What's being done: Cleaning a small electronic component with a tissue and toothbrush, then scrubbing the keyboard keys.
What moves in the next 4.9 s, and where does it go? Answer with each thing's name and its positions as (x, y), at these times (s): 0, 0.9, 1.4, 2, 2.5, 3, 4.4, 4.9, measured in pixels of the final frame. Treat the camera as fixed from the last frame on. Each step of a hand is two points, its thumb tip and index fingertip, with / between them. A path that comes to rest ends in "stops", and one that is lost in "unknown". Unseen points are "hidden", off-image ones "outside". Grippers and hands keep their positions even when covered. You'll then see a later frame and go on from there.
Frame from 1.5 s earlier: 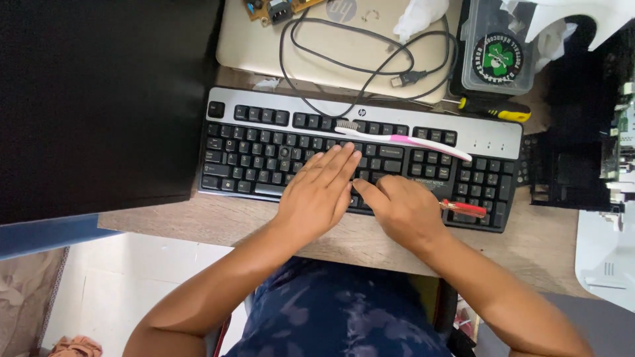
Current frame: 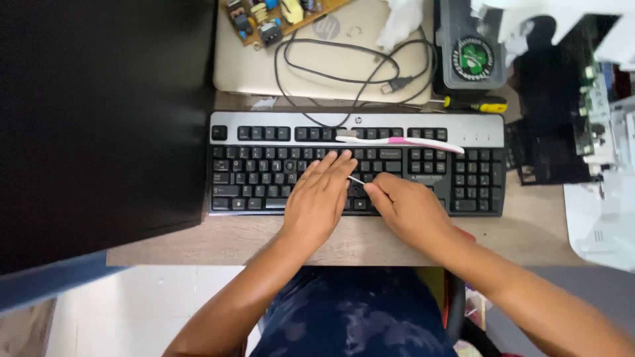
pink and white toothbrush: (399, 141) (399, 141) (395, 142) (419, 154) (400, 190) (395, 195) (395, 196) (400, 187)
red-handled screwdriver: (427, 215) (492, 128) (483, 126) stops
black keycap: hidden (316, 115) (326, 130) (317, 123) (321, 122) stops
left hand: (347, 182)/(354, 158) (326, 129)/(320, 101) (332, 138)/(332, 113) (326, 132)/(322, 106) (328, 132)/(326, 109) (331, 132)/(329, 109) stops
right hand: (370, 181)/(376, 200) (426, 120)/(418, 112) (416, 134)/(413, 123) (429, 158)/(418, 150) (418, 210)/(397, 187) (399, 205)/(402, 202) (427, 211)/(411, 202) (446, 201)/(401, 183)

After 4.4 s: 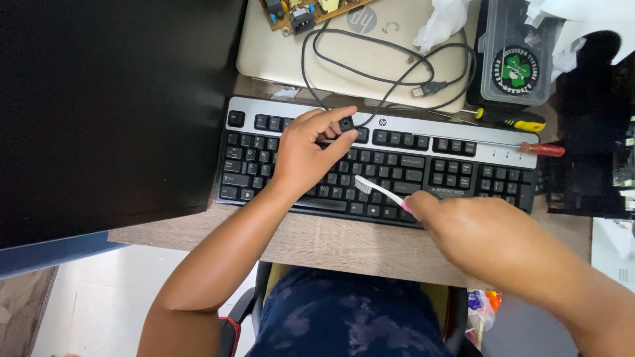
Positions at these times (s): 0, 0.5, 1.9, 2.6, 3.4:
pink and white toothbrush: (411, 208) (417, 199) (424, 182) (410, 188) (410, 189)
right hand: (443, 229)/(427, 217) (465, 221)/(419, 195) (454, 196)/(432, 179) (429, 201)/(412, 180) (431, 208)/(412, 184)

